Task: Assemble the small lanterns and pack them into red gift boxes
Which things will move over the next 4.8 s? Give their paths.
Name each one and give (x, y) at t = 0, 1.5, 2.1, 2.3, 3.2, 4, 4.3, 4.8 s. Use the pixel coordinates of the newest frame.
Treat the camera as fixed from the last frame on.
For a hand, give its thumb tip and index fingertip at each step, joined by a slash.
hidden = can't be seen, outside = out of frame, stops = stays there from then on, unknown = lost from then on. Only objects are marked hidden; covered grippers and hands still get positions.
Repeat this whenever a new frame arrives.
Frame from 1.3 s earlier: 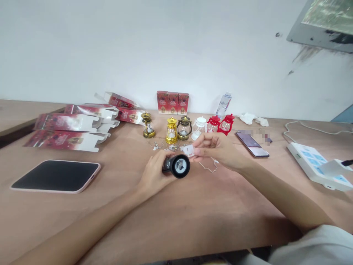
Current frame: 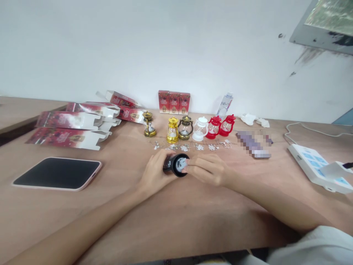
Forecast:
left hand: (182, 171)/(175, 156) (179, 173)/(176, 158) (180, 172)/(173, 156) (182, 173)/(173, 156) (176, 170)/(174, 156) (175, 170)/(174, 156) (176, 170)/(174, 156) (172, 169)/(173, 157)
right hand: (188, 170)/(187, 174) (181, 172)/(184, 160) (176, 179)/(179, 160) (177, 176)/(180, 161) (217, 155)/(214, 159) (222, 160)/(218, 162) (210, 154)/(210, 156) (190, 163)/(192, 168)

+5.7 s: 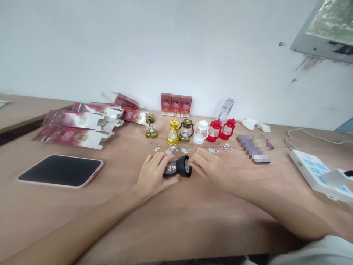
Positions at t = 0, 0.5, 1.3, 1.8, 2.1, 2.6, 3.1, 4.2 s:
black mini lantern: (176, 167) (176, 166) (176, 174) (176, 175) (176, 166) (165, 153) (165, 153) (170, 157)
small white battery cover: (188, 167) (186, 165) (188, 174) (188, 175) (185, 166) (155, 149) hidden hidden
thin wire lantern handle: hidden hidden hidden hidden hidden hidden (213, 163) (192, 154)
left hand: (174, 171)/(175, 159) (174, 172)/(175, 158) (177, 176)/(176, 163) (180, 178)/(176, 163) (177, 171)/(176, 157) (176, 159)/(169, 149) (169, 152)/(157, 141) (172, 155)/(164, 150)
right hand: (191, 163)/(192, 169) (192, 161)/(191, 164) (188, 172)/(193, 170) (187, 171)/(192, 172) (192, 160)/(195, 164) (208, 167)/(214, 175) (217, 160)/(220, 167) (197, 155)/(194, 155)

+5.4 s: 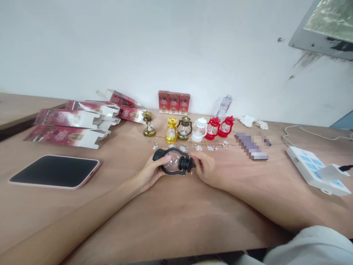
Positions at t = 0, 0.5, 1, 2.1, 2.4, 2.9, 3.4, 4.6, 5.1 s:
black mini lantern: (174, 161) (174, 160) (172, 159) (174, 161) (174, 160) (171, 157) (170, 154) (186, 165) (187, 166)
thin wire lantern handle: (192, 162) (192, 160) (192, 157) (192, 161) (192, 161) (190, 158) (190, 151) (178, 157) (181, 154)
left hand: (173, 157)/(174, 152) (174, 156)/(173, 150) (173, 154)/(172, 150) (174, 158)/(170, 151) (175, 159)/(168, 152) (174, 155)/(165, 150) (172, 154)/(161, 149) (185, 181)/(180, 155) (129, 138)/(130, 129)
right hand: (194, 159)/(187, 156) (195, 159)/(186, 154) (197, 157)/(188, 154) (195, 159)/(188, 157) (194, 158)/(187, 157) (194, 156)/(189, 155) (192, 149)/(191, 151) (184, 178)/(178, 145) (189, 173)/(181, 149)

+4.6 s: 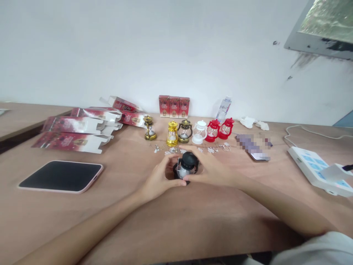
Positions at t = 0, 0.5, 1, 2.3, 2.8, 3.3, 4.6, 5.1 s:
black mini lantern: (186, 168) (188, 168) hidden hidden hidden (222, 165) stops
red gift box: (74, 124) (74, 124) (69, 124) (167, 154) (173, 160) (160, 169) stops
left hand: (186, 184)/(181, 158) (131, 142)/(132, 134) (97, 141)/(98, 137) (173, 174)/(178, 167) (174, 177)/(171, 162) (176, 188)/(168, 153) (172, 188)/(170, 170) (174, 189)/(171, 172)
right hand: (185, 181)/(178, 148) (190, 175)/(181, 152) unknown

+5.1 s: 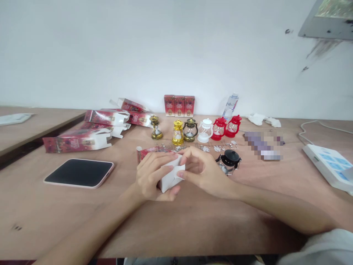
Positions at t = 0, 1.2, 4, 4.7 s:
black mini lantern: (228, 163) (228, 163) (200, 144) (191, 144)
red gift box: (164, 168) (165, 170) hidden (189, 164)
left hand: (180, 186)/(177, 170) (182, 204)/(177, 181) unknown
right hand: (177, 175)/(183, 166) (174, 186)/(169, 156) (205, 135)/(203, 127) (201, 137)/(189, 142)

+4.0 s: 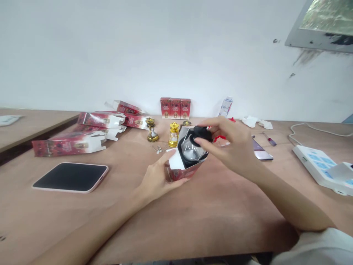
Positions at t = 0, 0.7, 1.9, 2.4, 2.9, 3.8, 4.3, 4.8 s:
black mini lantern: (195, 146) (186, 146) (187, 157) (192, 162) hidden hidden hidden hidden
red gift box: hidden (184, 166) (185, 166) (187, 167) (183, 169) (181, 166) (210, 83) (194, 109)
right hand: (200, 137)/(198, 130) (196, 139)/(184, 145) (190, 159)/(186, 158) (198, 147)/(190, 125) (190, 155)/(177, 152) (187, 165)/(173, 148) (220, 87)/(219, 65) (194, 105)/(196, 101)

